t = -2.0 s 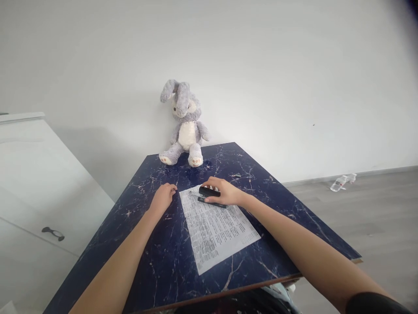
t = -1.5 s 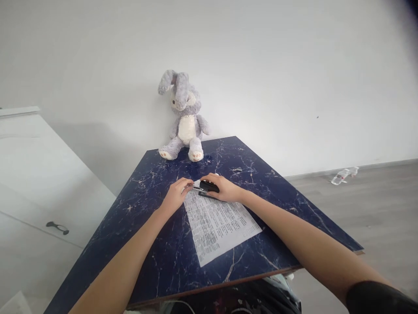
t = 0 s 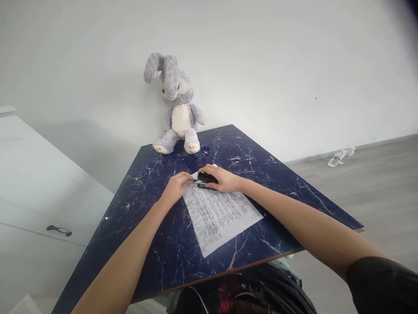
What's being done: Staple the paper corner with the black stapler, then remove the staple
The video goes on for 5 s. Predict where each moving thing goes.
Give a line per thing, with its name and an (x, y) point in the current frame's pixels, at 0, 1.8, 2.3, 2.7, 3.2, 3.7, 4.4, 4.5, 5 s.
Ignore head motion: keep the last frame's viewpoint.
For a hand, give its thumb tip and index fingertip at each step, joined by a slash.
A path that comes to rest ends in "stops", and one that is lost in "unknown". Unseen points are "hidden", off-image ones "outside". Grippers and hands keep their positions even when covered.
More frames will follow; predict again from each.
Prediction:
black stapler with orange button: (208, 180) (208, 192) (208, 191) (207, 190) (206, 186) (236, 170) (237, 180) (236, 185) (234, 185)
printed paper sheet: (219, 209) (219, 209) (219, 209) (219, 209) (219, 209) (217, 215) (212, 220) (211, 220) (206, 223)
left hand: (192, 181)/(195, 181) (197, 202)/(204, 188) (197, 201)/(204, 187) (198, 201)/(203, 188) (195, 204)/(200, 186) (201, 188)/(204, 182) (210, 199)/(216, 185) stops

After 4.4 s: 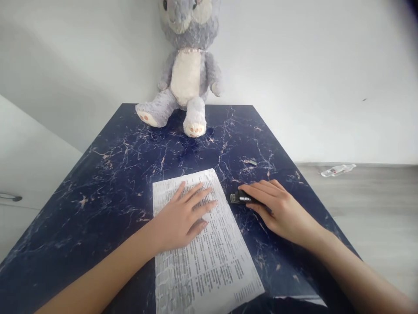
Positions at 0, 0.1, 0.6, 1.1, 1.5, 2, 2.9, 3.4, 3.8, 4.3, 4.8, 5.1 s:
black stapler with orange button: (247, 198) (243, 203) (240, 204) (250, 219) (250, 222) (242, 217) (241, 215) (234, 218) (240, 215) (272, 190) (202, 205) (266, 215)
printed paper sheet: (201, 244) (200, 243) (191, 249) (188, 259) (189, 266) (190, 262) (194, 260) (193, 264) (195, 268) (204, 273) (204, 273) (273, 271)
left hand: (206, 223)/(219, 204) (205, 223)/(218, 205) (204, 223)/(218, 207) (203, 222)/(212, 209) (207, 229)/(221, 213) (204, 250)/(226, 226) (209, 248)/(232, 230) (210, 247)/(232, 232) (209, 248)/(231, 232) (188, 195)/(193, 202) (160, 175)/(165, 188) (163, 172)/(168, 184)
right hand: (251, 202)/(239, 190) (248, 206)/(235, 194) (244, 208)/(231, 195) (249, 222)/(233, 209) (245, 229)/(230, 215) (240, 220)/(225, 206) (240, 218)/(224, 205) (236, 218)/(220, 209) (242, 217)/(228, 206) (264, 197)/(269, 193) (209, 215)/(211, 208) (274, 202)/(270, 204)

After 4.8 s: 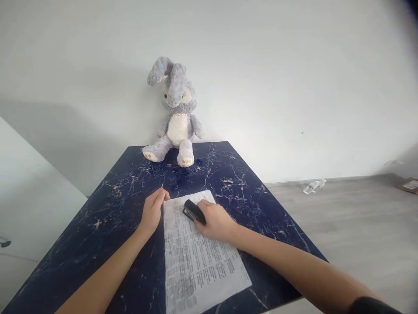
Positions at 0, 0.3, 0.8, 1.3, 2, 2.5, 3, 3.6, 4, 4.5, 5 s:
black stapler with orange button: (195, 213) (239, 214) (214, 213) (162, 212) (195, 210) (196, 211) (196, 213) (196, 207) (191, 204) (205, 197) (202, 201)
printed paper sheet: (200, 249) (241, 244) (215, 246) (159, 248) (192, 239) stops
left hand: (165, 191)/(168, 201) (166, 189)/(169, 199) (152, 186)/(147, 202) (134, 188)/(137, 205) (176, 196)/(182, 198) (175, 194)/(183, 198) (173, 194)/(183, 198) (163, 191)/(176, 194) (169, 190)/(182, 193) (172, 200)/(175, 198) (190, 219)/(188, 221)
right hand: (200, 220)/(201, 214) (241, 202)/(241, 207) (198, 192)/(200, 181) (152, 193)/(154, 182) (195, 204)/(193, 199) (204, 213)/(192, 206) (206, 213)/(193, 208) (198, 213)/(189, 205) (201, 208)/(184, 207) (206, 203)/(204, 197) (200, 206)/(200, 193)

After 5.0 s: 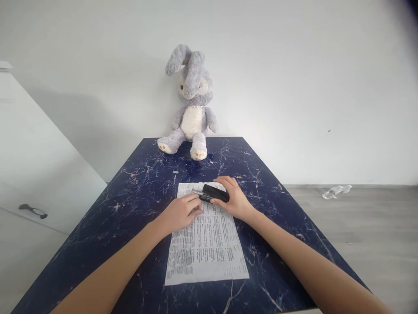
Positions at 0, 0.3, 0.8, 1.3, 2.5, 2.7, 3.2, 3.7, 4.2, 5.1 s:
black stapler with orange button: (214, 194) (213, 192) (217, 196) (217, 196) (212, 196) (213, 196) (212, 201) (211, 200) (212, 200) (213, 211)
small strip of staples: (175, 172) (175, 172) (175, 172) hidden hidden hidden (192, 201) (192, 201) hidden hidden
small strip of staples: hidden hidden (226, 175) (235, 177) stops
left hand: (203, 211)/(200, 213) (209, 212)/(203, 206) (183, 187)/(184, 186) (177, 186)/(179, 175) (175, 184)/(181, 182) (184, 185)/(188, 184) (200, 201)/(198, 201) (200, 201)/(199, 202) (198, 202)/(202, 201) (203, 210)/(203, 204)
right hand: (213, 199)/(213, 187) (208, 218)/(199, 213) (230, 181)/(226, 179) (239, 176)/(237, 174) (215, 201)/(207, 186) (215, 200)/(208, 187) (213, 206)/(206, 193) (214, 205)/(206, 193) (214, 205)/(206, 193) (212, 216)/(204, 205)

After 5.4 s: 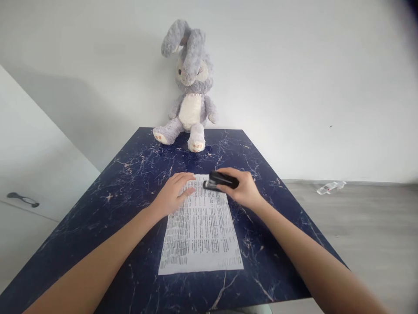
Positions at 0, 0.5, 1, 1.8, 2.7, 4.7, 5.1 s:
black stapler with orange button: (221, 181) (234, 181) (232, 186) (221, 198) (216, 203) hidden (188, 209)
printed paper sheet: (200, 222) (196, 220) (195, 222) (197, 226) (197, 226) hidden (170, 225)
left hand: (195, 192)/(196, 181) (190, 196)/(193, 182) (194, 198)/(198, 185) (206, 218)/(212, 194) (207, 219)/(212, 193) (174, 194)/(165, 214) (178, 198)/(174, 212)
right hand: (219, 187)/(215, 174) (234, 184)/(229, 177) (231, 193)/(224, 186) (218, 206)/(212, 202) (207, 204)/(209, 200) unknown

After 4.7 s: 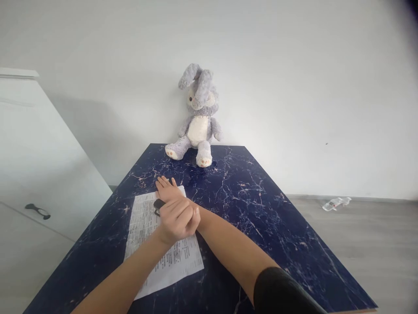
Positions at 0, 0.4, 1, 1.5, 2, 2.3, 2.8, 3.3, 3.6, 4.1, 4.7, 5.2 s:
black stapler with orange button: hidden (201, 221) (221, 216) (220, 216) (219, 215) (217, 212) (213, 200) (221, 207) (221, 209) stops
printed paper sheet: hidden (185, 237) (217, 237) stops
left hand: (194, 206)/(188, 224) (197, 209)/(194, 222) (199, 204)/(201, 198) (192, 192)/(197, 193) (188, 187)/(195, 188) (189, 186)/(195, 185) (203, 193)/(208, 194) (192, 191)/(193, 195) (212, 210)/(215, 209) (205, 206)/(206, 206) (170, 189)/(174, 183) (179, 186)/(183, 189)

